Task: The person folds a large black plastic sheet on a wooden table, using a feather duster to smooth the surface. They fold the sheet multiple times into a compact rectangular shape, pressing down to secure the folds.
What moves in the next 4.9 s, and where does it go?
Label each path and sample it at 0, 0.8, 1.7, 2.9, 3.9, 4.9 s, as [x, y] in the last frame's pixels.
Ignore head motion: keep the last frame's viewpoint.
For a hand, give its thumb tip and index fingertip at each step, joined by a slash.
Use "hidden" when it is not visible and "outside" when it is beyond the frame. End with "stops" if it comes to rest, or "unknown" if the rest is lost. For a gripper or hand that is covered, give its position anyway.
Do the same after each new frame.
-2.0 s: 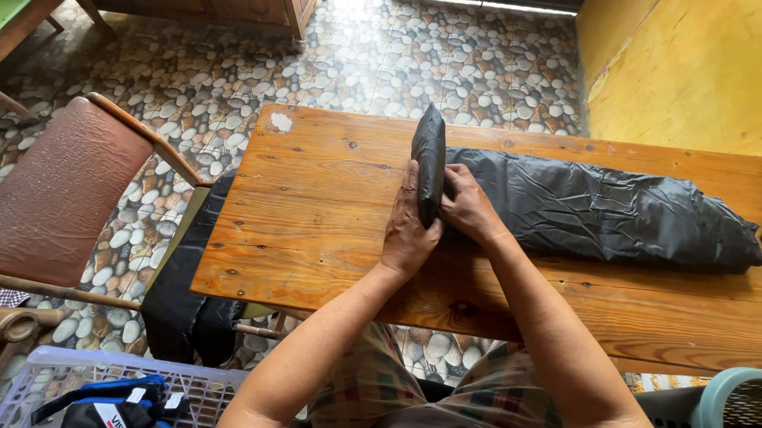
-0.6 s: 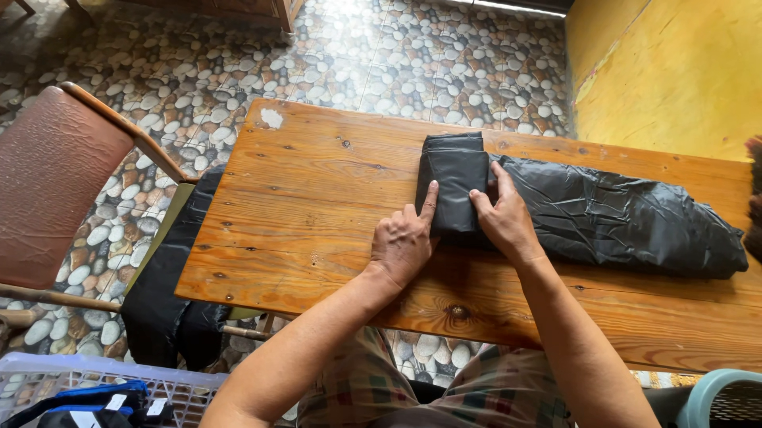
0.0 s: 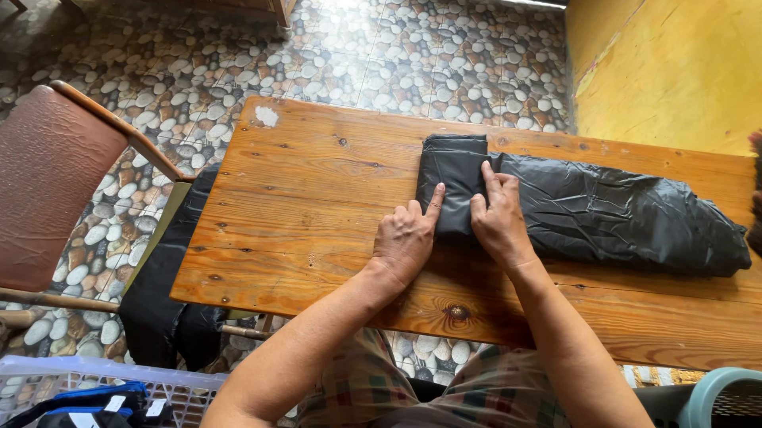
left hand: [423, 225]/[443, 187] [472, 179]/[462, 149] [472, 186]/[461, 157] [436, 148]/[425, 150] [479, 202]/[469, 171] [491, 212]/[490, 181]
right hand: [480, 197]/[485, 164] [480, 201]/[486, 169] [476, 204]/[484, 174] [482, 203]/[485, 169] [545, 202]/[549, 178] [758, 202]/[739, 197]

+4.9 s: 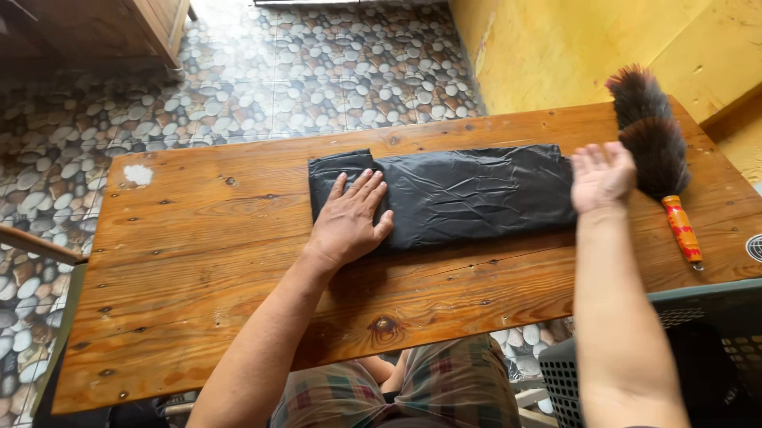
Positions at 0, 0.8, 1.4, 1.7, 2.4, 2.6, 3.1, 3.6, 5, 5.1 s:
black plastic sheet: [458, 197] [461, 197] [458, 200] [456, 199] [459, 197] [456, 198] [460, 195] [462, 194] [397, 192] [396, 192]
feather duster with orange handle: [656, 160] [646, 142] [510, 220] [599, 195] [666, 161] stops
left hand: [392, 217]/[385, 185] [391, 216]/[384, 184] [390, 217]/[387, 184] [391, 215]/[385, 184] [392, 214]/[386, 183] [393, 215]/[385, 185] [393, 213]/[385, 184] [392, 212]/[384, 183] [384, 250]/[363, 198] [377, 249]/[361, 190]
right hand: [619, 144]/[606, 142] [634, 209]/[651, 213] [544, 323]/[547, 284] [616, 266]/[622, 239] [589, 217]/[588, 220] [548, 230]/[542, 238] [534, 204]/[544, 214] [500, 206]/[511, 208] [421, 222]/[412, 173] [422, 222]/[411, 173]

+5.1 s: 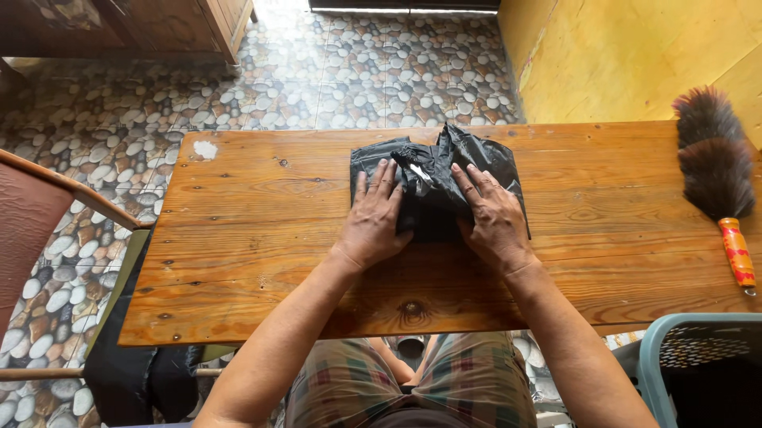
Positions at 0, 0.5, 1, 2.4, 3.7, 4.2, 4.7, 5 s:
left hand: [411, 237]/[403, 181] [386, 204]/[371, 156] [396, 210]/[383, 158] [411, 231]/[408, 178] [419, 235]/[410, 179] [420, 224]/[407, 177] [412, 206]/[394, 165] [422, 215]/[408, 173]
right hand: [457, 217]/[452, 168] [461, 216]/[436, 181] [460, 222]/[419, 195] [471, 199]/[501, 169] [495, 238]/[506, 183] [497, 227]/[492, 186] [502, 223]/[470, 196] [498, 225]/[468, 196]

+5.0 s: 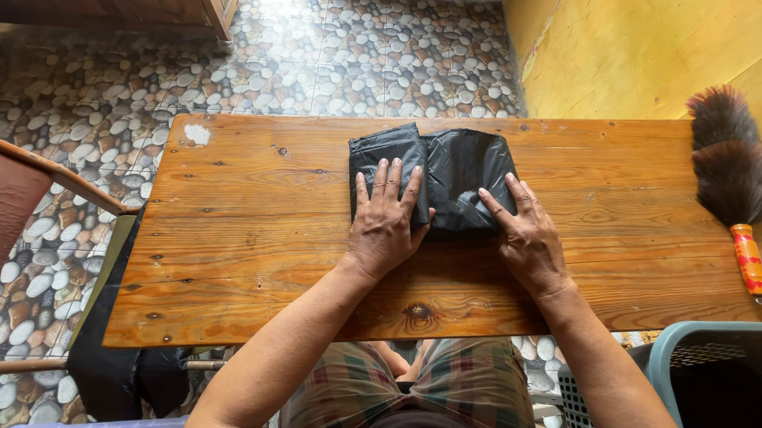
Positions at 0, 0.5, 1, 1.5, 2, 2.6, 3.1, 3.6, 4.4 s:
feather duster with orange handle: [731, 188] [731, 188] [731, 188] [731, 188] [731, 188] [720, 184] [547, 187] [668, 174] [694, 188]
left hand: [432, 214]/[420, 168] [426, 232]/[422, 177] [424, 232]/[421, 177] [443, 231]/[421, 179] [434, 225]/[422, 183] [423, 212]/[422, 177] [421, 214]/[413, 176] stops
right hand: [510, 225]/[481, 194] [468, 216]/[473, 182] [433, 192]/[440, 162] [430, 198]/[436, 166] [439, 195]/[433, 169] [717, 219]/[731, 212] [565, 266]/[569, 224] [674, 224]/[685, 229] [491, 139]/[496, 154]

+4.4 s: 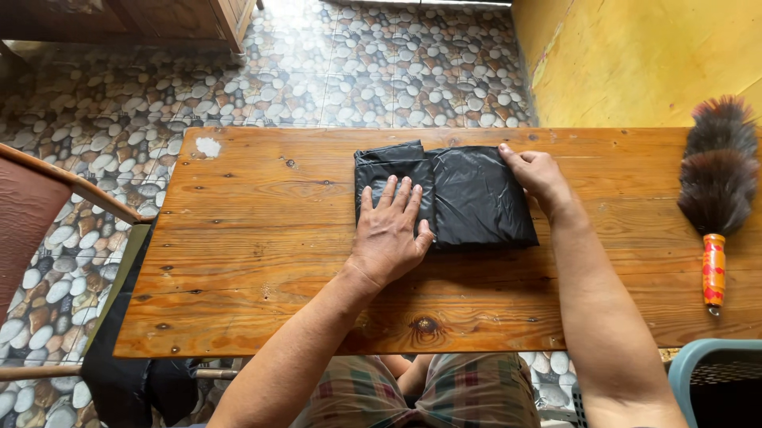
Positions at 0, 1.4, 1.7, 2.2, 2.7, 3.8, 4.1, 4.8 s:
black plastic sheet: [443, 196] [440, 196] [443, 189] [417, 178] [392, 191] [438, 175] [437, 174] [429, 271]
left hand: [425, 227]/[419, 190] [427, 225]/[418, 187] [427, 225]/[418, 187] [425, 227]/[412, 185] [366, 155]/[375, 151] [410, 191]/[395, 164] [407, 192]/[392, 185] [417, 238]/[410, 228]
right hand: [497, 149]/[502, 164] [501, 190]/[519, 196] [518, 188]/[522, 184] [422, 226]/[448, 161] [405, 248]/[389, 189] [460, 167]/[468, 172] [456, 173]/[470, 168] [416, 207]/[426, 201]

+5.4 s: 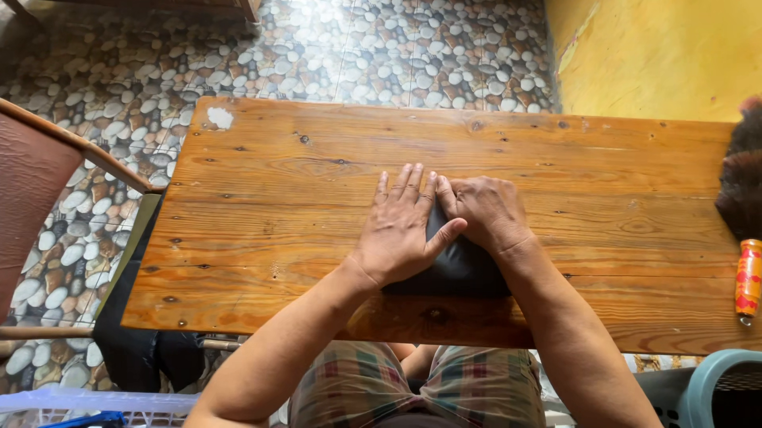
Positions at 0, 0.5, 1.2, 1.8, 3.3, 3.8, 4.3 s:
black plastic sheet: [445, 247] [444, 247] [442, 192] [424, 167] [427, 201] [431, 208] [431, 206]
left hand: [466, 227]/[433, 179] [458, 220]/[431, 183] [423, 167]/[394, 161] [375, 141]/[363, 153] [411, 153]/[394, 165] [415, 158]/[401, 171] [413, 158]/[401, 170]
right hand: [435, 180]/[456, 206] [436, 183]/[455, 206] [520, 151]/[549, 112] [451, 178]/[485, 142] [437, 182]/[446, 135] [415, 168]/[423, 151] [415, 168]/[427, 159]

